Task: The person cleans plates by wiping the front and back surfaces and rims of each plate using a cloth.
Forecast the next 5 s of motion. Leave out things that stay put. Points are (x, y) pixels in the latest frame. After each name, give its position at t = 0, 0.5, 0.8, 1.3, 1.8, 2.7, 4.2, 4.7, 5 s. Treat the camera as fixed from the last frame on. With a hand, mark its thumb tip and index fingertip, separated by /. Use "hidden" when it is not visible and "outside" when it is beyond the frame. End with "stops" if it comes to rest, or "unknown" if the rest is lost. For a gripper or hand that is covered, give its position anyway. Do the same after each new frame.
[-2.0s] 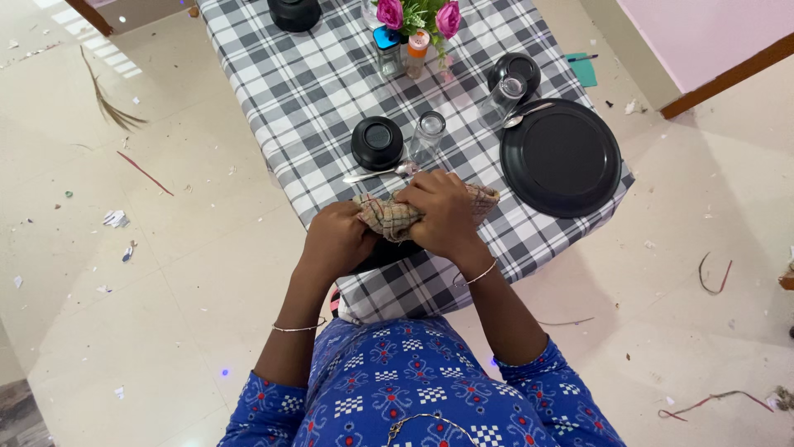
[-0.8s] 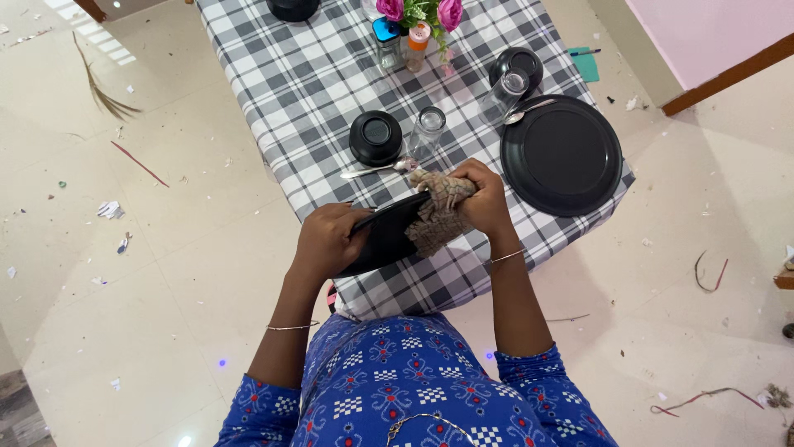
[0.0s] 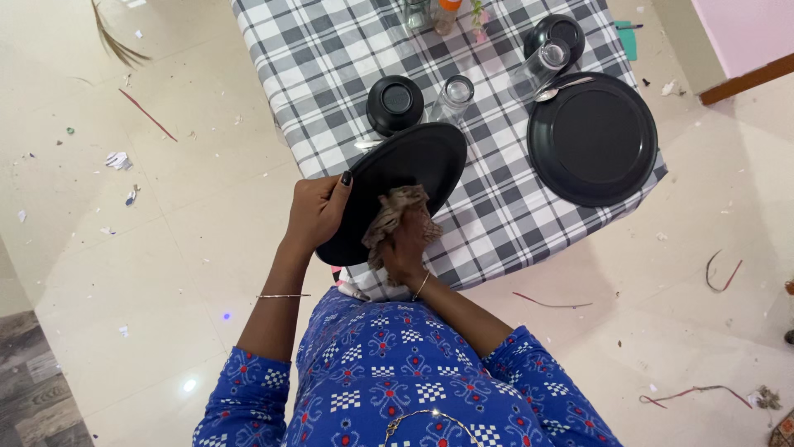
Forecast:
black plate: (392, 189) (395, 185) (410, 179) (394, 187) (410, 181) (396, 189) (402, 222) (419, 199) (421, 204)
beige checked cloth: (397, 220) (424, 195) (380, 215) (424, 194) (389, 210) (426, 196) (470, 252) (514, 237) (522, 215)
left hand: (349, 175)/(343, 198) (355, 178)/(349, 205) (358, 170)/(352, 201) (345, 179)/(342, 205) (364, 169)/(362, 188) (353, 178)/(348, 203) (398, 262)/(400, 248) (378, 223)/(356, 172) (342, 189)/(351, 193)
right hand: (388, 238)/(393, 215) (420, 196)/(429, 175) (374, 238)/(378, 215) (426, 187)/(437, 167) (372, 224)/(377, 193) (424, 191)/(438, 167) (501, 204)/(483, 195) (505, 239)/(498, 204) (511, 238)/(499, 214)

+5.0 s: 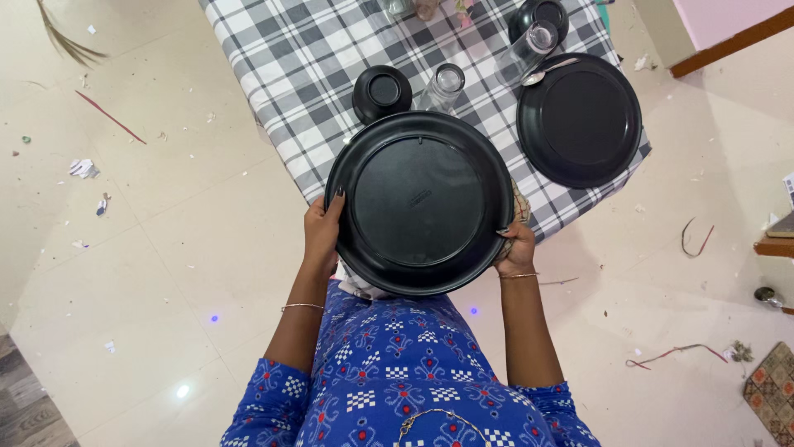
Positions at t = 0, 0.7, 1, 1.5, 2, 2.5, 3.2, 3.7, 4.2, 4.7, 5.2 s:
black plate: (419, 204) (393, 211) (396, 213) (406, 208) (404, 207) (407, 208) stops
beige checked cloth: (519, 209) (487, 209) (464, 207) (430, 174) (426, 183) (408, 191) (417, 180) (428, 177) (426, 218) (421, 200) (409, 233)
left hand: (339, 195)/(348, 197) (324, 211)/(337, 229) (330, 210)/(336, 224) (352, 207)/(336, 199) (372, 212)/(361, 185) (382, 214)/(363, 186) (388, 214)/(362, 184) (385, 212)/(362, 183) (381, 212)/(360, 186) (382, 215)/(354, 184) (350, 208)/(337, 178)
right hand: (509, 232)/(496, 209) (482, 203)/(487, 203) (462, 202)/(463, 194) (428, 197)/(434, 178) (413, 194)/(423, 170) (385, 201)/(387, 175) (393, 193)/(394, 164) (405, 183)/(419, 153) (408, 234)/(414, 208) (396, 208)/(408, 178) (367, 244)/(364, 223)

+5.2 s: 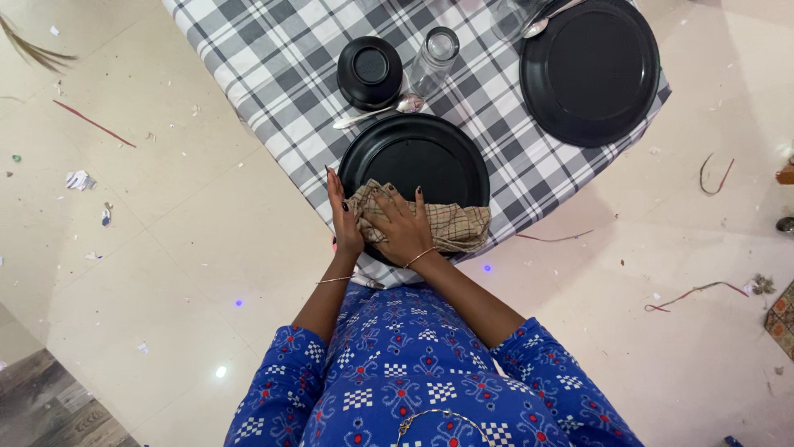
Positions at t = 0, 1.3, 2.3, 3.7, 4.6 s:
black plate: (413, 189) (428, 164) (424, 182) (406, 176) (403, 177)
beige checked cloth: (416, 219) (415, 175) (513, 161) (429, 152) (393, 200)
left hand: (346, 205)/(328, 170) (399, 197)/(369, 165) (430, 201)/(410, 165) (385, 194)/(379, 167) (376, 201)/(345, 166)
right hand: (372, 236)/(365, 214) (381, 190)/(383, 154) (534, 156)/(528, 145) (434, 157)/(435, 131) (383, 214)/(375, 194)

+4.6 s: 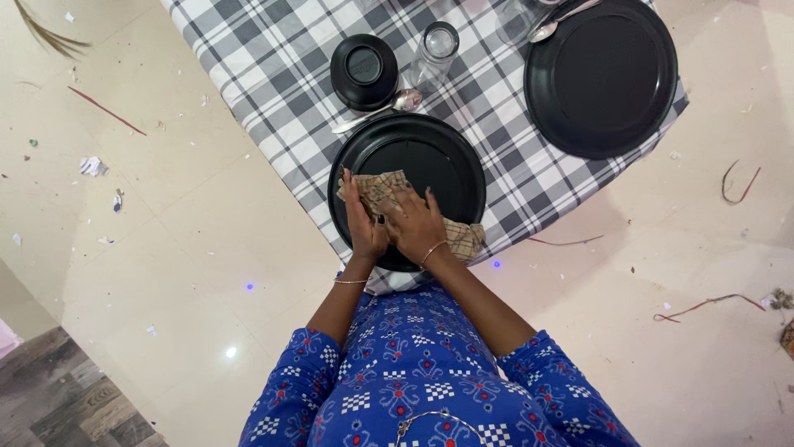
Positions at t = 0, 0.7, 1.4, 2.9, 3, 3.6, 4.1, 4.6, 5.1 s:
black plate: (407, 192) (434, 189) (434, 193) (383, 216) stops
beige checked cloth: (399, 209) (420, 228) (498, 216) (580, 338) (600, 341) (685, 255) (694, 158) (731, 80) (629, 73)
left hand: (381, 212)/(351, 174) (385, 214)/(378, 185) (438, 233)/(430, 206) (594, 341)/(591, 323) (601, 340)/(599, 325) (665, 268)/(652, 246) (664, 176)/(642, 158) (769, 92)/(718, 73) (655, 80)/(627, 78)
right hand: (388, 222)/(381, 202) (405, 247)/(401, 222) (512, 223)/(525, 199) (627, 341)/(635, 333) (657, 352)/(669, 350) (741, 227)/(746, 208) (754, 118)/(755, 97) (772, 61)/(760, 41) (719, 47)/(698, 43)

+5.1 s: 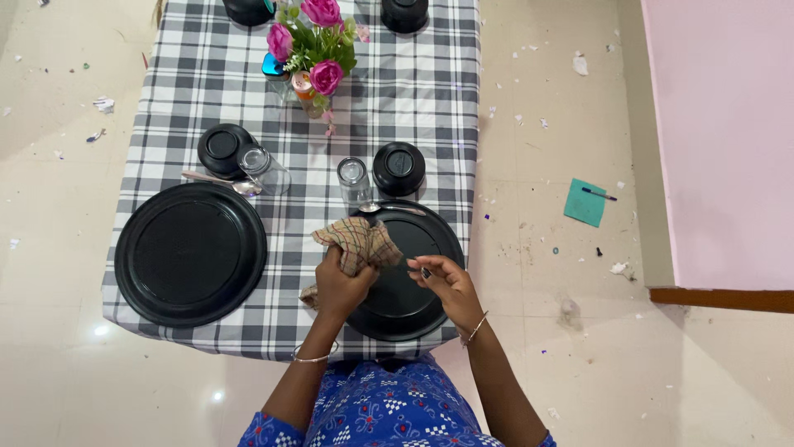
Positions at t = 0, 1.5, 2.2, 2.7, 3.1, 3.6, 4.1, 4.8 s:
beige checked cloth: (355, 248) (365, 237) (364, 242) (366, 241) (362, 244) (364, 245) (400, 275) (406, 285)
steel spoon: (391, 207) (398, 200) (439, 175) stops
left hand: (370, 265)/(355, 252) (376, 247)/(364, 249) (374, 249)/(362, 256) (377, 254)/(365, 252) (374, 257)/(361, 251) (374, 255)/(360, 241) (398, 279)/(403, 264) (365, 278)/(369, 250)
right hand: (426, 272)/(417, 260) (420, 211)/(422, 214) (441, 210)/(449, 194) (421, 233)/(430, 214) (381, 283)/(393, 258) (378, 287)/(393, 267) (413, 296)/(410, 265) (456, 284)/(449, 269)

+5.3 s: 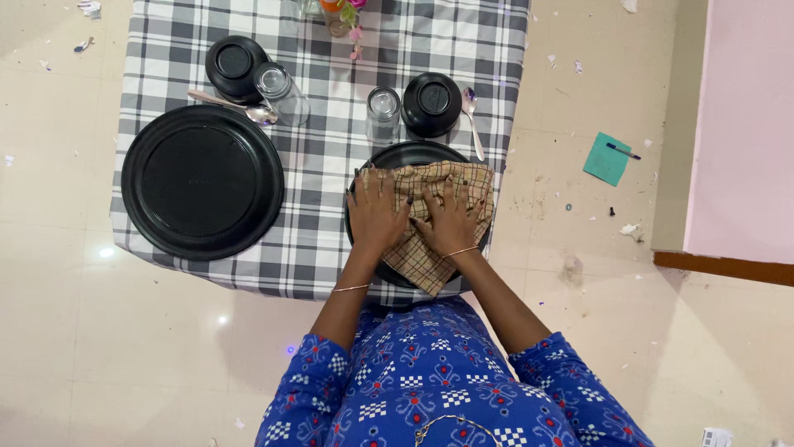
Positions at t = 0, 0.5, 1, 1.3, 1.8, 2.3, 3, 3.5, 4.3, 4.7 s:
beige checked cloth: (426, 217) (421, 214) (421, 211) (425, 215) (416, 220) (421, 207) (399, 185) (407, 180) (395, 179) (432, 180)
black plate: (418, 215) (418, 215) (418, 215) (418, 215) (418, 215) (411, 204) stops
left hand: (407, 203)/(387, 172) (407, 220)/(392, 193) (405, 209)/(398, 193) (409, 217)/(399, 208) (405, 223)/(385, 198) (346, 208)/(333, 184) (344, 207)/(336, 186) (340, 206)/(333, 184) (357, 206)/(345, 184) (356, 207)/(347, 183)
right hand: (417, 219)/(430, 185) (409, 223)/(412, 193) (410, 212)/(413, 192) (418, 219)/(416, 205) (410, 227)/(414, 203) (418, 205)/(430, 186) (361, 195)/(371, 179) (376, 176)/(387, 165) (353, 181)/(360, 163) (409, 161)/(425, 147)

